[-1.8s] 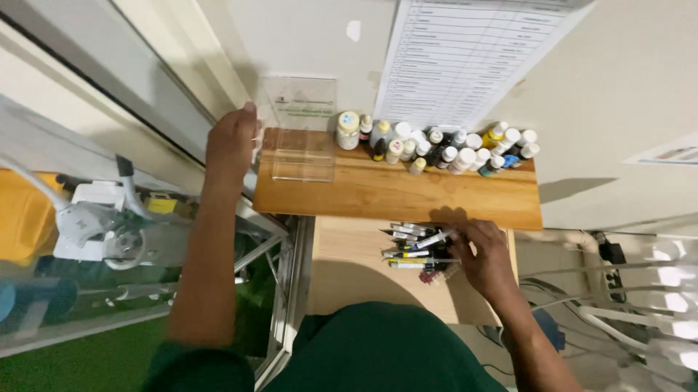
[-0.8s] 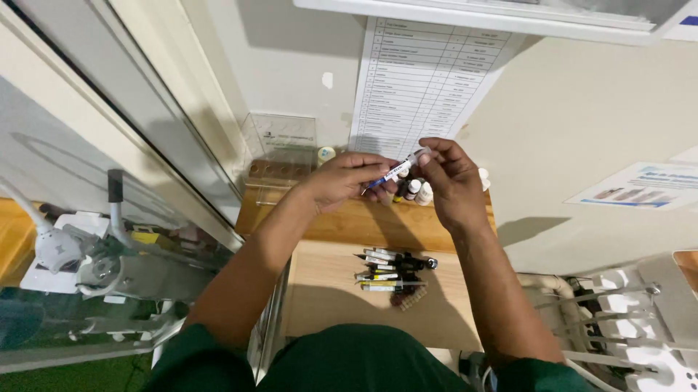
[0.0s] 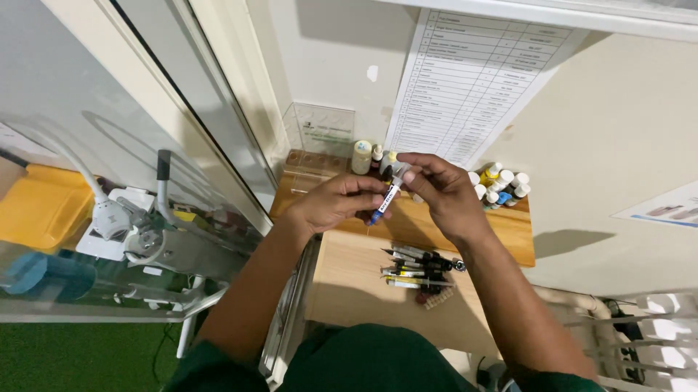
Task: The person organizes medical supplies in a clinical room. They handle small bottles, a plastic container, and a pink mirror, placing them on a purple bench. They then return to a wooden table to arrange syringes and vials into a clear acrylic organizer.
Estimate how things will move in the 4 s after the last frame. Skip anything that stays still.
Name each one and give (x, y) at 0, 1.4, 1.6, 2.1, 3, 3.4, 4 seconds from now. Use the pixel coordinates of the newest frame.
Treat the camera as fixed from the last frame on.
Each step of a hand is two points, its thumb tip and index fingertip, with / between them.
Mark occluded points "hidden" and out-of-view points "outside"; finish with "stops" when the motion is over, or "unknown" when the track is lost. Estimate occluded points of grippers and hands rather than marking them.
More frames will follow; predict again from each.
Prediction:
blue-tipped white syringe: (388, 196) (371, 196) (369, 193) (379, 204) (369, 195) (388, 181) (402, 167)
left hand: (379, 198)/(394, 196) (361, 190)/(379, 185) (359, 185)/(375, 184) (368, 206)/(381, 202) (363, 186)/(376, 184) (362, 174)/(379, 171) (393, 174)/(398, 157)
right hand: (407, 175)/(400, 160) (396, 183)/(395, 173) (396, 186)/(398, 180) (396, 182)/(393, 173) (399, 195)/(403, 188) (415, 193)/(421, 185) (440, 180)/(446, 173)

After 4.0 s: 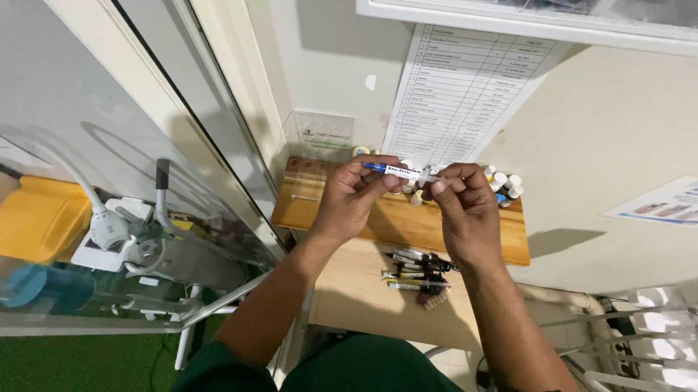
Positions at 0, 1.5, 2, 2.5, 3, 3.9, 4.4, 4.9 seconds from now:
blue-tipped white syringe: (401, 172) (333, 115) (332, 108) (336, 116) (339, 118) (339, 130) stops
left hand: (393, 179)/(397, 162) (340, 125)/(335, 114) (336, 117)/(334, 104) (340, 124)/(338, 114) (341, 127)/(340, 112) (340, 133)/(340, 122) (342, 135)/(336, 118) (392, 232)/(392, 223)
right hand: (438, 183)/(443, 176) (437, 230)/(439, 214) (493, 269)/(494, 258) (493, 273)/(493, 263) (495, 276)/(496, 267) (494, 277)/(496, 269) (489, 276)/(490, 268) (420, 293)/(420, 284)

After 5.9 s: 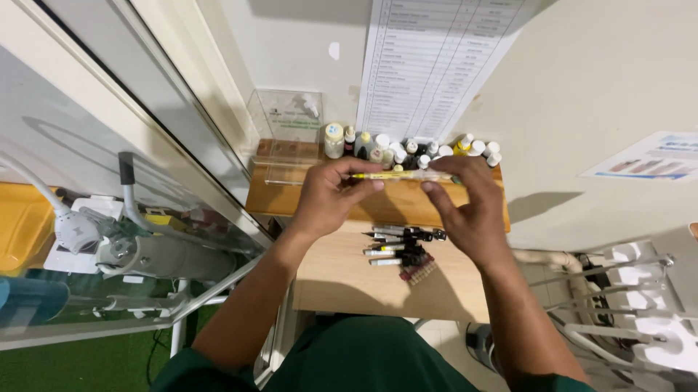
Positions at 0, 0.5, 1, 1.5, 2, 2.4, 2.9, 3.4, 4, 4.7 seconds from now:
yellow syringe with clear plunger: (401, 175) (404, 161) (408, 153) (408, 155) (411, 156) (409, 154) (412, 165) (379, 171) (383, 183) (385, 190)
left hand: (380, 187)/(381, 173) (376, 170)/(378, 153) (368, 160)/(372, 143) (371, 162)/(373, 149) (371, 162)/(373, 150) (369, 161)/(371, 148) (382, 197)/(378, 189) (371, 197)/(370, 184) (372, 183)/(386, 176) (374, 187)/(388, 184)
right hand: (421, 186)/(428, 171) (428, 164)/(438, 160) (432, 158)/(443, 155) (433, 160)/(446, 154) (434, 161)/(447, 155) (432, 160)/(444, 155) (420, 166)/(445, 133) (384, 183)/(398, 159) (397, 182)/(418, 148) (400, 193)/(427, 164)

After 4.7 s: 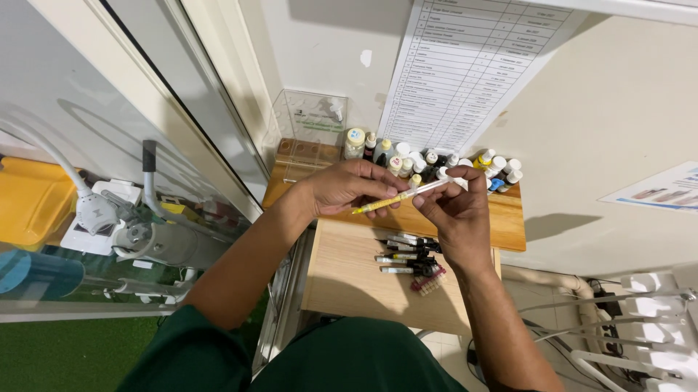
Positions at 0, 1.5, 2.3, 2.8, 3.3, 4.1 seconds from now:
yellow syringe with clear plunger: (404, 195) (418, 192) (429, 197) (427, 196) (426, 193) (322, 119)
left hand: (392, 191)/(406, 189) (411, 198)/(417, 190) (398, 200)/(409, 203) (393, 188)/(404, 195) (391, 186)/(405, 192) (327, 131)/(327, 131)
right hand: (418, 199)/(448, 172) (436, 191)/(431, 179) (447, 200)/(447, 183) (442, 200)/(450, 185) (440, 197)/(445, 185) (426, 225)/(424, 209)

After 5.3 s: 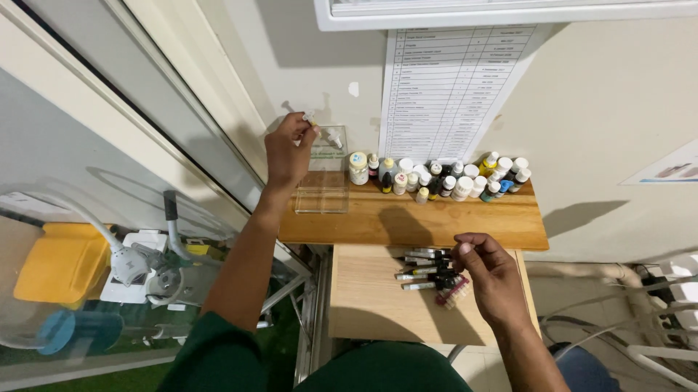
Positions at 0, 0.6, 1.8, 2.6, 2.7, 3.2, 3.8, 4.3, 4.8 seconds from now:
yellow syringe with clear plunger: (309, 123) (312, 134) (318, 139) (325, 143) stops
black syringe with white label: (429, 252) (429, 252) (429, 252) (429, 252) (429, 252) (428, 248) (416, 203) (411, 183) (412, 180)
left hand: (318, 127)/(310, 118) (321, 138)/(313, 131) (324, 147)/(314, 132) (389, 218)/(390, 209) (384, 215)/(384, 208) (382, 216)/(382, 209) (393, 209)/(396, 197) (384, 187)/(385, 177) (382, 186)/(384, 173)
right hand: (463, 247)/(458, 242) (465, 248)/(459, 241) (465, 241)/(458, 236) (433, 224)/(432, 222) (442, 245)/(441, 241) (454, 264)/(455, 254) (448, 203)/(449, 196) (441, 187)/(440, 178) (440, 182)/(440, 178)

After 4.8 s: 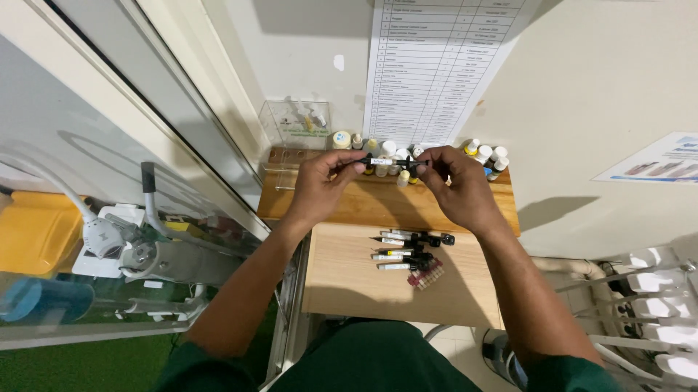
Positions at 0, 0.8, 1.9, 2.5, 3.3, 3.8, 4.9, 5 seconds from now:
black syringe with white label: (390, 162) (387, 162) (386, 162) (385, 160) (383, 160) (383, 160) (397, 170) (401, 173)
left hand: (363, 168)/(365, 155) (360, 168)/(364, 156) (358, 162)/(361, 161) (357, 157)/(359, 163) (358, 156)/(356, 168) (356, 154)/(353, 170) (370, 175)/(373, 164) (373, 180)/(376, 168)
right hand: (419, 168)/(421, 163) (418, 168)/(418, 164) (417, 163)/(416, 167) (416, 160)/(415, 171) (416, 158)/(416, 173) (415, 159)/(416, 176) (438, 175)/(437, 178) (444, 180)/(445, 183)

